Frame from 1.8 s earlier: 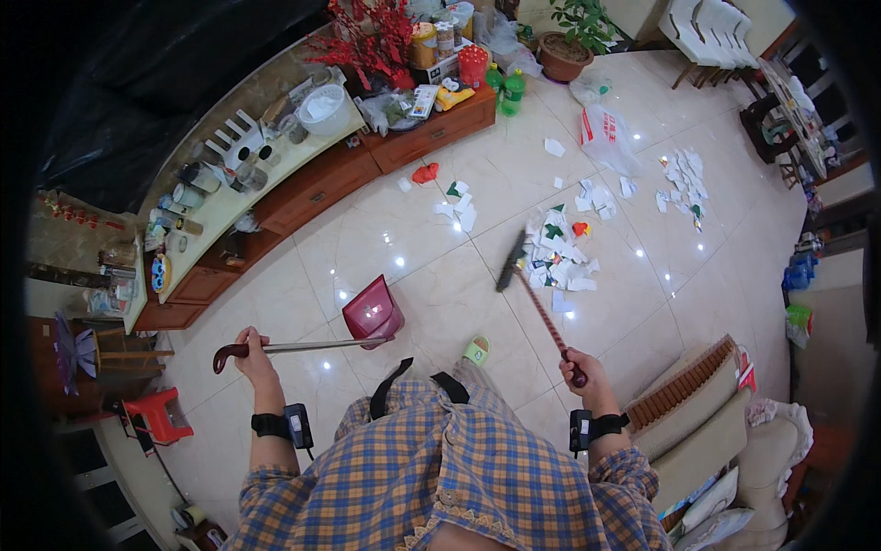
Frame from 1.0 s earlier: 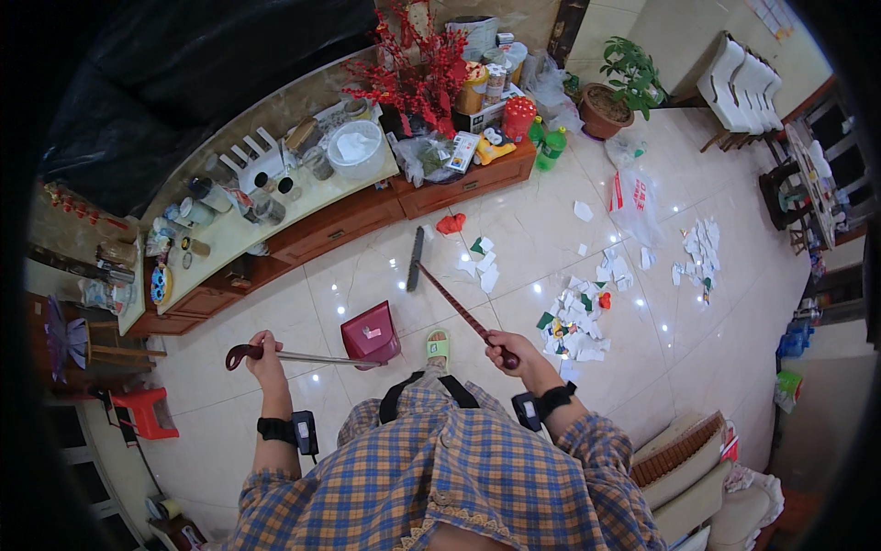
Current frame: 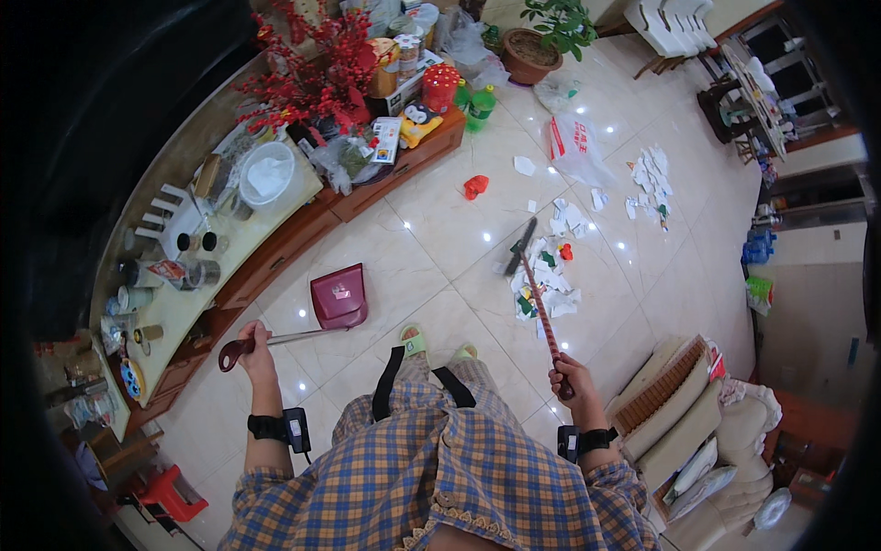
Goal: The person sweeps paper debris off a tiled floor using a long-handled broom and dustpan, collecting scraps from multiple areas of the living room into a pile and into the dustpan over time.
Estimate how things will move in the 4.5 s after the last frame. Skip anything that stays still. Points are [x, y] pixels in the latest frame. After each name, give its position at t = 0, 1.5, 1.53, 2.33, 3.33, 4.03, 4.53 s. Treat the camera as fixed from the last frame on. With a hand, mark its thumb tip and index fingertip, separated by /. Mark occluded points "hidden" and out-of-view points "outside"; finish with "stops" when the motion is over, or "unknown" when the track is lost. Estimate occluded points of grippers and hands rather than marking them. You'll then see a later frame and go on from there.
broom with red striped handle: [538, 300] [577, 181] [573, 173] [615, 209] [668, 199] [653, 137] [615, 158]
maroon long-handled dustpan: [339, 298] [449, 188] [452, 187] [481, 164] [494, 152] stops
left hand: [259, 326]/[259, 324] [451, 122]/[449, 119] [456, 123]/[453, 119] [511, 92]/[510, 89] [503, 115]/[494, 133] [561, 93]/[553, 98] [573, 111]/[568, 110]
right hand: [556, 361]/[558, 356] [596, 232]/[593, 232] [593, 223]/[590, 224] [625, 256]/[622, 255] [676, 241]/[671, 241] [678, 172]/[670, 172] [708, 214]/[694, 228]

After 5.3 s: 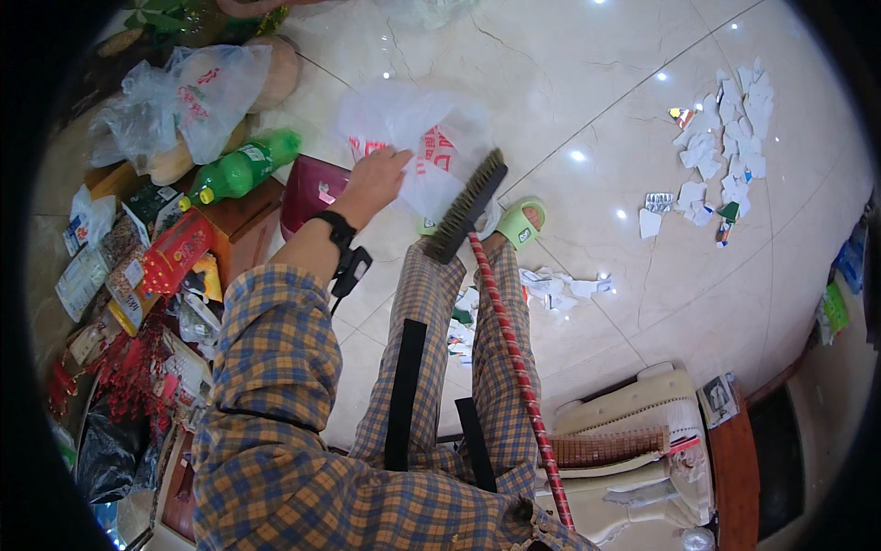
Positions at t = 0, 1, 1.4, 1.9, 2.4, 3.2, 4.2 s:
broom with red striped handle: [507, 331] [485, 350] [528, 347] [501, 427] [521, 393] [429, 382] [507, 381]
white plastic bag with red print: [417, 145] [360, 140] [349, 130] [234, 95] [315, 99] [244, 106] [276, 93]
left hand: [397, 174]/[405, 154] [330, 125]/[341, 98] [370, 239]/[355, 199] [234, 177]/[216, 146] [264, 187]/[268, 172] [250, 220]/[253, 203] [271, 230]/[272, 188]
right hand: outside/[578, 526] outside/[584, 526] outside/[589, 546] outside/[562, 547] outside/[573, 544] outside outside

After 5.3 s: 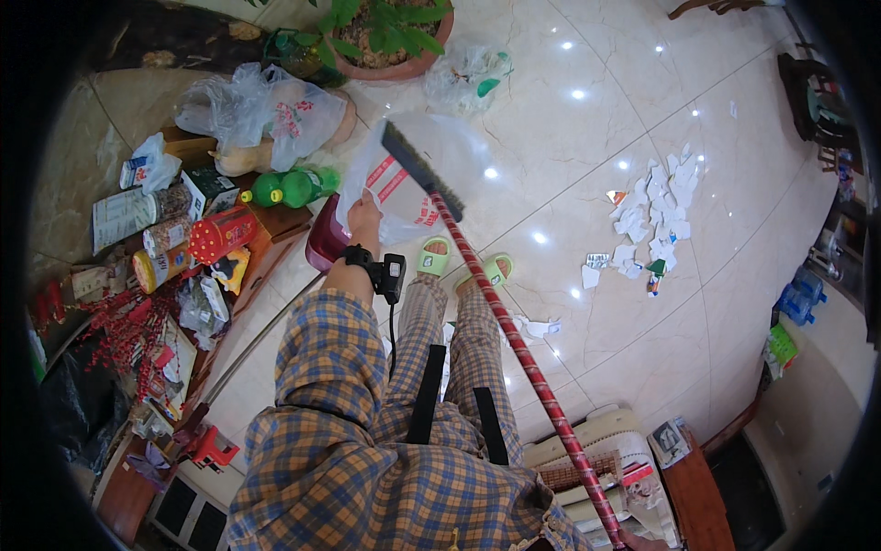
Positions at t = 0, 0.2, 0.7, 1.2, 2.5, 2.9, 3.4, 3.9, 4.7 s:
broom with red striped handle: [509, 331] [501, 326] [557, 320] [607, 305] [584, 291] [573, 293] [568, 284] stops
white plastic bag with red print: [410, 175] [391, 154] [390, 150] [427, 165] [485, 153] [483, 154] [440, 174] [416, 154] [419, 148]
left hand: [366, 189]/[373, 204] [367, 185]/[379, 199] [353, 172]/[361, 184] [389, 173]/[403, 182] [414, 147]/[425, 155] [409, 166]/[428, 169] [372, 210]/[383, 202] [357, 184]/[366, 178] [379, 192]/[393, 194]
right hand: outside/[621, 531] outside/[621, 529] outside/[638, 521] [602, 485]/[614, 449] [572, 480]/[588, 454] [566, 478]/[583, 452] [568, 476]/[586, 443] [566, 472]/[583, 443] [561, 473]/[580, 444]

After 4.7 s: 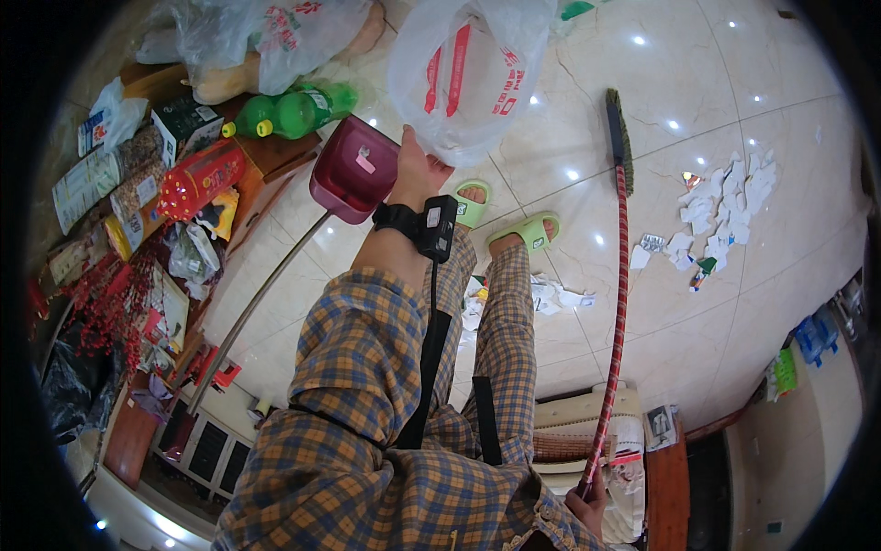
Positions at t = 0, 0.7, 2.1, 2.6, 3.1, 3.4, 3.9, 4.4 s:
broom with red striped handle: [622, 287] [621, 290] [533, 409] [519, 435] [475, 421] [414, 424] [414, 436] [412, 429]
maroon long-handled dustpan: [355, 169] [355, 169] [351, 240] [451, 395] [471, 404] [458, 400] [438, 426] [420, 449]
crumpled red-orange scrap: hidden hidden [506, 295] [506, 295] [506, 295] [468, 291] [466, 262] [461, 272]
left hand: [403, 125]/[424, 128] [377, 163]/[375, 163] [154, 300]/[168, 297] [268, 409]/[275, 386] [413, 410]/[400, 391] [411, 399]/[401, 380] [377, 420]/[421, 398] [398, 452]/[397, 432]
right hand: [569, 496]/[594, 465] [567, 494]/[591, 461] [437, 487]/[447, 476] [449, 456]/[457, 451] [412, 440]/[433, 433] [358, 450]/[379, 436] [330, 450]/[352, 441] [350, 433]/[372, 425]

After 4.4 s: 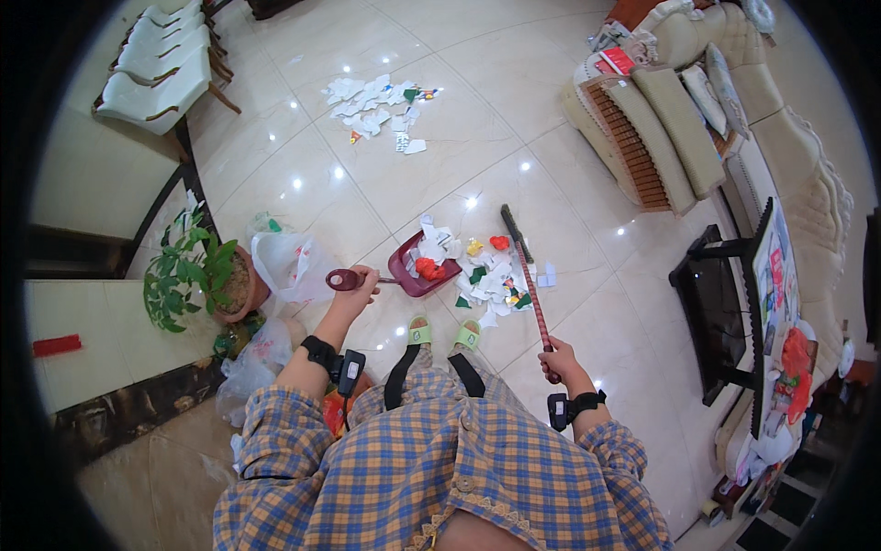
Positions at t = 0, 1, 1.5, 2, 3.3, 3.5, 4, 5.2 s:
broom with red striped handle: [533, 292] [510, 278] [460, 302] [476, 272] [455, 285] [481, 268] [510, 207] [389, 206]
maroon long-handled dustpan: [421, 264] [417, 277] [400, 277] [388, 269] [389, 268] [392, 260] [398, 237] [200, 270]
crumpled red-orange scrap: [428, 269] [425, 275] hidden hidden [425, 279] [426, 272] [421, 259] [319, 228]
left hand: [376, 273]/[372, 276] [393, 289]/[387, 293] [392, 277]/[388, 280] [397, 274]/[391, 278] [388, 279]/[375, 281] [373, 282]/[362, 283] [326, 294]/[322, 299] [161, 443]/[179, 453]
right hand: [539, 359]/[544, 337] [533, 347]/[536, 320] [514, 376]/[513, 350] [522, 365]/[528, 337] [541, 360]/[534, 334] [584, 352]/[574, 323] [588, 293]/[582, 265] [500, 237]/[474, 212]

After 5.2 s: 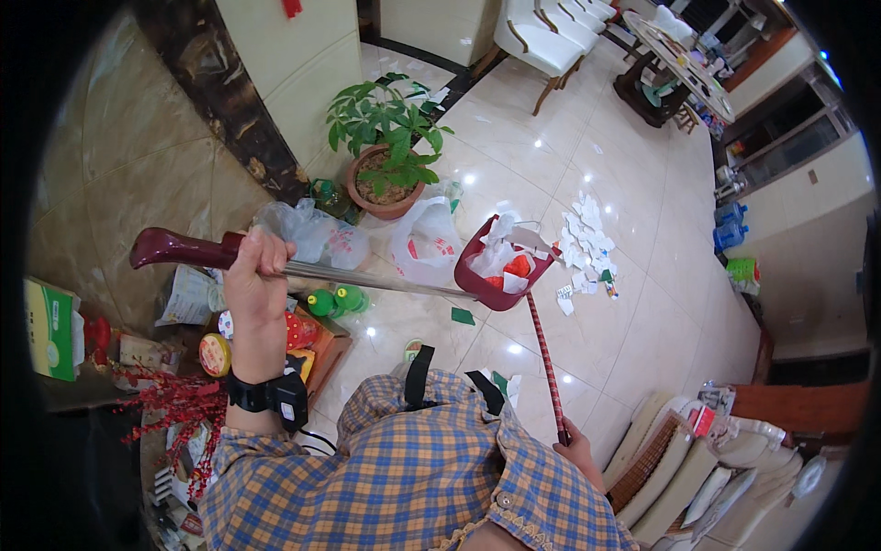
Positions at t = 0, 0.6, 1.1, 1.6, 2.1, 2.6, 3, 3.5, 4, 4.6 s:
broom with red striped handle: [544, 347] [531, 309] [539, 278] [524, 276] [528, 277] [537, 274] [538, 287] [554, 295] [558, 332] [523, 365]
maroon long-handled dustpan: [502, 263] [445, 242] [457, 253] [433, 236] [412, 227] [418, 220] [431, 215] [515, 193] [582, 217] [440, 323]
crumpled red-orange scrap: [496, 282] [445, 256] hidden hidden hidden hidden hidden hidden hidden hidden
left hand: [252, 227]/[253, 260] [251, 253]/[253, 269] [272, 207]/[275, 222] [305, 142]/[309, 157] [317, 122]/[316, 130] [336, 96]/[334, 105] [353, 79]/[351, 88] [394, 73]/[383, 80] [474, 159]/[459, 177] [427, 299]/[425, 300]
right hand: [559, 445]/[567, 417] [592, 412]/[593, 388] [616, 375]/[611, 354] [598, 386]/[597, 364] [590, 386]/[592, 364] [591, 384]/[592, 363] [589, 389]/[588, 369] [595, 386]/[593, 363] [569, 404]/[572, 389] [518, 427]/[523, 416]

